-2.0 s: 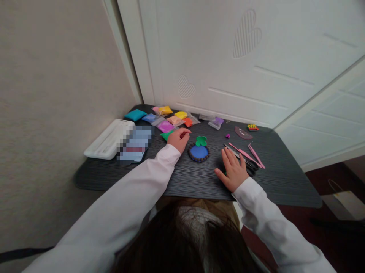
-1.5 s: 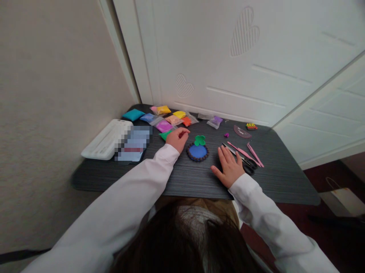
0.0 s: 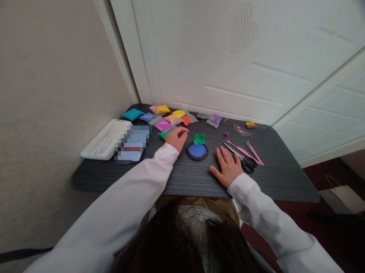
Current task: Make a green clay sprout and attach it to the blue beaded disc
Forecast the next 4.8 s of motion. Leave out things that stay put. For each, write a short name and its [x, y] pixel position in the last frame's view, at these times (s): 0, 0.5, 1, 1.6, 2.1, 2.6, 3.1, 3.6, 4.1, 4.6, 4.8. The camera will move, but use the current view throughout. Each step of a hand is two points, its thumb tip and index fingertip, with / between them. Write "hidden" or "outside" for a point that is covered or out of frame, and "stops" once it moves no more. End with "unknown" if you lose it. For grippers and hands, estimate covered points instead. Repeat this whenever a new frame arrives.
pink flat-bladed sculpting tool: [248, 155] [248, 155] [248, 155] [248, 155] [248, 155] [248, 155] [248, 155] [248, 152] [248, 150] [254, 148] [243, 164]
left hand: [187, 133]/[189, 132] [187, 133]/[190, 133] [187, 133]/[189, 132] [187, 133]/[190, 133] [187, 133]/[189, 132] [187, 133]/[189, 132] [186, 133]/[188, 132] [186, 133]/[187, 130] [221, 170]/[228, 167] [226, 181]/[231, 169] [223, 181]/[229, 169]

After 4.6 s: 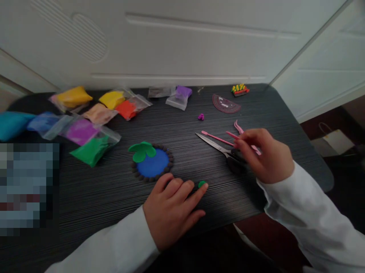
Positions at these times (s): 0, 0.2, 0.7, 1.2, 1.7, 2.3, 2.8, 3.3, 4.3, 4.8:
pink flat-bladed sculpting tool: [245, 143] [229, 173] [217, 186] [217, 186] [217, 187] [220, 186] [222, 185] [219, 188] [217, 187] [215, 188]
left hand: [202, 210]/[210, 188] [199, 209]/[207, 186] [190, 205]/[202, 189] [192, 205]/[203, 188] [194, 205]/[205, 188] [198, 214]/[209, 191] [204, 221]/[210, 189] [203, 217]/[206, 185] [203, 216]/[208, 187] [205, 216]/[209, 187]
right hand: [240, 145]/[237, 141] [234, 179]/[225, 171] [224, 194]/[216, 185] [224, 193]/[218, 186] [225, 199]/[217, 188] [227, 195]/[219, 184] [228, 194]/[221, 183] [225, 197]/[218, 187] [223, 198]/[216, 188] [222, 199]/[215, 188]

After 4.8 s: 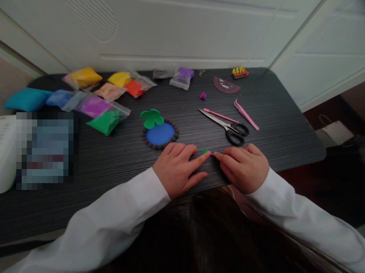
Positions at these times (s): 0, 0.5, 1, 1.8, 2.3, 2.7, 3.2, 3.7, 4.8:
pink flat-bladed sculpting tool: [215, 154] [223, 155] [223, 155] [219, 157] [218, 155] [218, 155] [218, 155] [222, 155] [232, 148]
left hand: [206, 175]/[210, 153] [198, 166]/[203, 150] [198, 171]/[205, 159] [202, 174]/[211, 160] [202, 174]/[211, 158] [202, 173]/[211, 159] [202, 173]/[210, 158] [202, 172]/[209, 157] [207, 153]/[210, 150]
right hand: [221, 161]/[215, 155] [231, 165]/[223, 153] [229, 164]/[228, 161] [229, 170]/[222, 159] [228, 167]/[221, 157] [227, 167]/[221, 157] [227, 168]/[220, 157] [229, 165]/[223, 157] [239, 159]/[232, 148]

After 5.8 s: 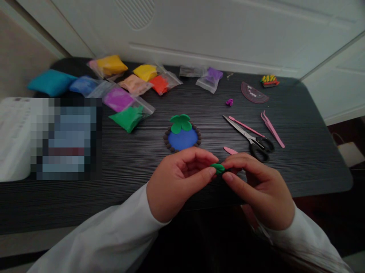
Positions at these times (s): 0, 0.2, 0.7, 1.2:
small green clay piece: [218, 168] [219, 168] [218, 169] [207, 166]
left hand: [219, 172]/[219, 164] [220, 173]/[221, 163] [219, 174]/[219, 161] [208, 166]/[207, 158]
right hand: [226, 177]/[222, 169] [225, 175]/[222, 172] [225, 176]/[222, 174] [245, 152]/[243, 148]

